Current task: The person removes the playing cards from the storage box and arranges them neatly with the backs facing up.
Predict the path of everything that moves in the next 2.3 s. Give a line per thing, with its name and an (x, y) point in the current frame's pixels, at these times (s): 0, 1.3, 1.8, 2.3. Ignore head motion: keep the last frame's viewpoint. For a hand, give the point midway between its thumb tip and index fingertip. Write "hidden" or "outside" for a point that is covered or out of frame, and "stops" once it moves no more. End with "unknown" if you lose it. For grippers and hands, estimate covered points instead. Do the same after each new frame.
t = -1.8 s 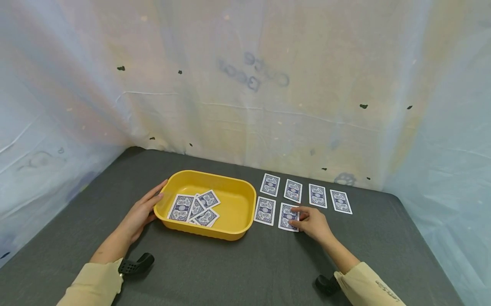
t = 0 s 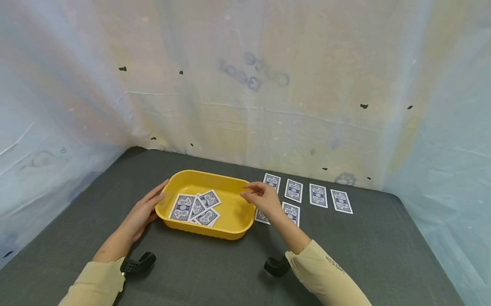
right hand: (240, 192) (203, 212) (202, 217) (206, 217)

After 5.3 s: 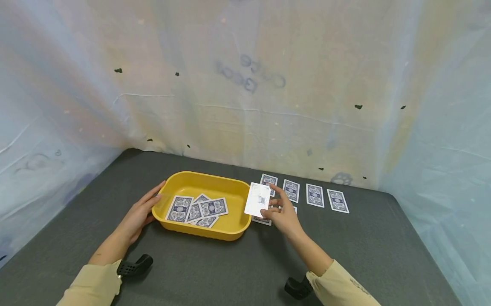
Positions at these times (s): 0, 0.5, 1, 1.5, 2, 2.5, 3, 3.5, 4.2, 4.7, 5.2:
blue-backed playing card: (258, 200) (271, 203) (289, 209) (300, 215) (310, 219) (314, 222) stops
right hand: (261, 199) (276, 201) (294, 207) (306, 212) (316, 215) (319, 219) (320, 221) (319, 221) (288, 197) (267, 188) (243, 184)

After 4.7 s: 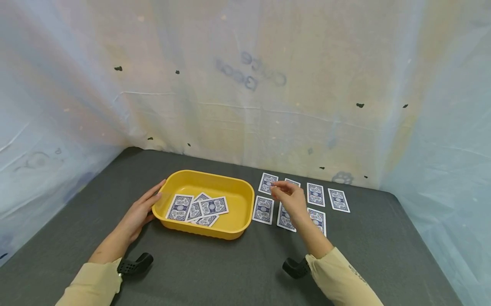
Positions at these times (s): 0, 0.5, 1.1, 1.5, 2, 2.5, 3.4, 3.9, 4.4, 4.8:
blue-backed playing card: (214, 207) (214, 207) (214, 207) (214, 207) (214, 206) (214, 207) (214, 195) (214, 192) (217, 191) (222, 193)
right hand: (268, 187) (243, 183) (221, 186) (213, 192) (210, 203) (213, 207) (216, 192) (217, 184) (218, 185) (223, 186)

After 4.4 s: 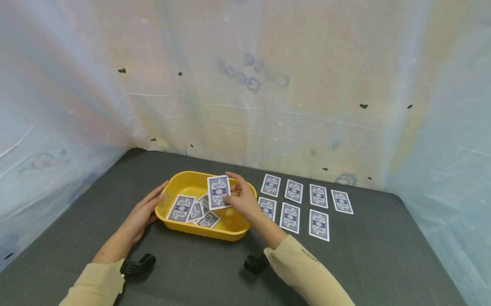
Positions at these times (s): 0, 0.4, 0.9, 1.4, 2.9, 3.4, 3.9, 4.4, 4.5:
blue-backed playing card: (219, 192) (225, 194) (237, 196) (254, 197) (295, 209) (306, 212) (319, 219) (333, 224) (335, 225)
right hand: (220, 186) (226, 188) (239, 189) (256, 191) (298, 203) (310, 208) (322, 214) (338, 218) (339, 219)

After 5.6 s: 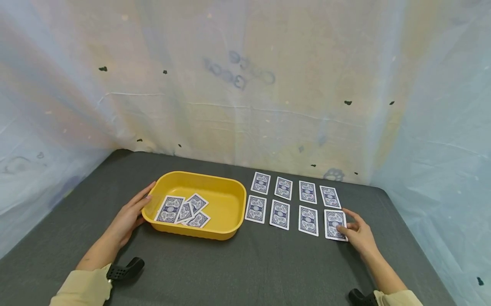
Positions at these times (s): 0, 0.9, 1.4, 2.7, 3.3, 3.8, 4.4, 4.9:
right hand: (340, 220) (337, 222) (330, 217) (287, 203) (267, 202) (250, 196) (224, 188) (208, 195)

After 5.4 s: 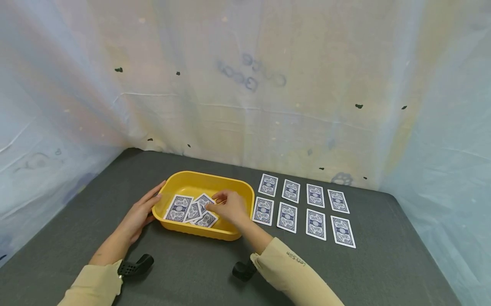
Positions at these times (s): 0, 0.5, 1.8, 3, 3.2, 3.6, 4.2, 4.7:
blue-backed playing card: (206, 219) (206, 218) (220, 212) (230, 192) (231, 192) (238, 195) (257, 207) (265, 223)
blue-backed playing card: (204, 203) (204, 203) (209, 205) (211, 213) stops
right hand: (205, 205) (201, 216) (221, 204) (232, 189) (233, 189) (242, 192) (259, 204) (267, 218)

